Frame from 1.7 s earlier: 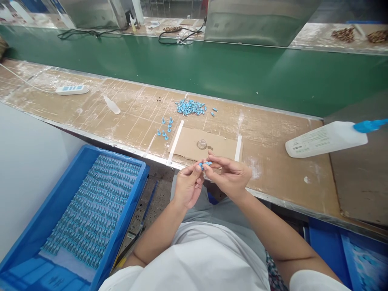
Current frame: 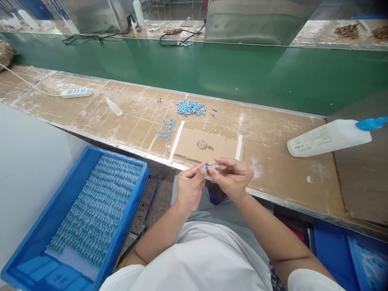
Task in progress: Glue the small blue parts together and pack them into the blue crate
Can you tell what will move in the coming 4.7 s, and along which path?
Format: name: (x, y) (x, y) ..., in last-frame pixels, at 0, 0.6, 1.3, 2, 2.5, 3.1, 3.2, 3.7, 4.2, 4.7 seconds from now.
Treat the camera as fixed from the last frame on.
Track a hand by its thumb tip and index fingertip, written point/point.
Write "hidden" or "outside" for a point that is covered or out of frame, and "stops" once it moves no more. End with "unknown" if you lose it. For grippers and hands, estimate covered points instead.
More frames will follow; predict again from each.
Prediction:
small blue assembled part with round base: (209, 167) (209, 168) (202, 183) (191, 184) (183, 182) (160, 141) stops
small round blue base: hidden hidden hidden hidden (168, 186) (146, 186) (145, 186) (149, 183) (155, 177) (167, 171)
left hand: (205, 168)/(206, 163) (201, 170)/(206, 166) (201, 186)/(196, 182) (190, 187)/(184, 184) (182, 186)/(178, 180) (144, 173)/(146, 175) (143, 174)/(144, 175) (146, 171)/(147, 173) (147, 166)/(153, 164) (166, 172)/(170, 163)
right hand: (208, 169)/(214, 159) (208, 171)/(215, 162) (199, 184)/(204, 169) (187, 186)/(189, 173) (185, 185)/(185, 174) (160, 142)/(160, 138) (160, 142)/(161, 138) (161, 142)/(161, 137) (158, 182)/(153, 176) (170, 168)/(174, 163)

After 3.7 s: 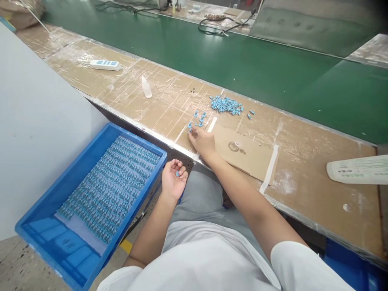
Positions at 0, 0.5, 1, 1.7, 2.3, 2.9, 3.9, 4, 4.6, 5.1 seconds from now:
small round blue base: (178, 173) (186, 169) (206, 165) (205, 152) (216, 156) (215, 161) (221, 167) (221, 166) (225, 161) (243, 161)
small blue stem piece: (249, 116) (249, 116) (249, 116) (249, 116) (245, 119) (245, 120) (244, 139) (243, 140) (252, 138) (260, 155)
left hand: (176, 161)/(177, 162) (179, 156)/(187, 155) (208, 167)/(210, 158) (203, 152)/(203, 148) (215, 155)/(215, 152) (214, 162)/(213, 157) (221, 168)/(218, 162) (221, 168)/(218, 162) (225, 164)/(223, 158) (243, 162)/(241, 156)
right hand: (191, 133)/(191, 128) (188, 175)/(184, 167) (211, 163)/(211, 159) (253, 115)/(256, 113) (245, 122)/(245, 121) (242, 123)/(245, 121) (245, 141)/(243, 138) (244, 141)/(242, 139) (256, 136)/(256, 134) (264, 154)/(264, 150)

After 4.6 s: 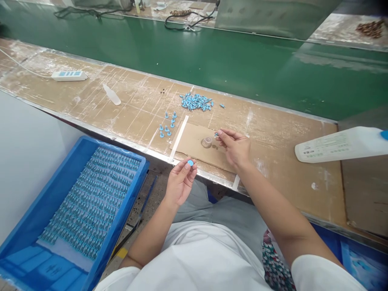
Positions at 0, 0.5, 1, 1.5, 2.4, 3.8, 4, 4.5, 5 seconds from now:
small round blue base: (190, 162) (203, 161) (203, 167) (202, 167) (205, 169) (207, 175) stops
small blue stem piece: (216, 134) (215, 153) (213, 163) (211, 164) (212, 165) (215, 174) (216, 177) (213, 177) (213, 171)
left hand: (190, 165)/(189, 159) (201, 162)/(202, 155) (201, 167)/(203, 160) (200, 168)/(202, 161) (203, 170)/(204, 162) (208, 180)/(206, 170) (208, 181)/(204, 171) (206, 182)/(202, 172) (208, 182)/(201, 173)
right hand: (219, 132)/(221, 130) (218, 152)/(220, 147) (213, 168)/(219, 159) (211, 168)/(219, 158) (211, 170)/(220, 160) (211, 179)/(217, 170) (212, 181)/(220, 174) (207, 179)/(214, 172) (211, 179)/(214, 167)

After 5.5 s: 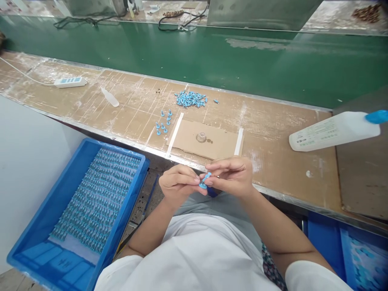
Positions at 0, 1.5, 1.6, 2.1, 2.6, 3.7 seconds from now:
small round blue base: (202, 185) (192, 200) (191, 200) (183, 180) (179, 188) (109, 189)
small blue stem piece: (207, 176) (197, 188) (196, 188) (191, 171) (189, 182) (113, 179)
left hand: (206, 192)/(199, 183) (195, 203)/(188, 196) (193, 203)/(186, 196) (187, 186)/(178, 182) (184, 189)/(176, 191) (116, 193)/(103, 190)
right hand: (204, 183)/(206, 167) (192, 197)/(193, 181) (191, 197)/(192, 182) (187, 176)/(193, 163) (182, 184)/(190, 174) unknown

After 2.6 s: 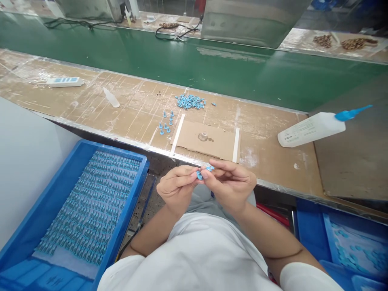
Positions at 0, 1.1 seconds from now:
small round blue base: (199, 175) (128, 181)
small blue stem piece: (209, 169) (132, 172)
left hand: (201, 179)/(198, 177) (135, 185)/(122, 183)

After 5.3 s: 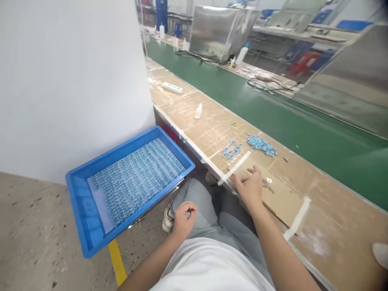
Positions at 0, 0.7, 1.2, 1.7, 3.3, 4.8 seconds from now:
bunch of assembled blue parts: (230, 153) (230, 153) (228, 152) (226, 151) hidden (208, 174)
left hand: (191, 211)/(197, 212) (221, 164)/(223, 156) (214, 154)/(217, 149) (215, 152)/(218, 145) (102, 190)/(97, 190) (206, 166)/(212, 166)
right hand: (235, 174)/(250, 165) (231, 155)/(234, 150) (224, 151)/(230, 146) (223, 149)/(224, 151) unknown

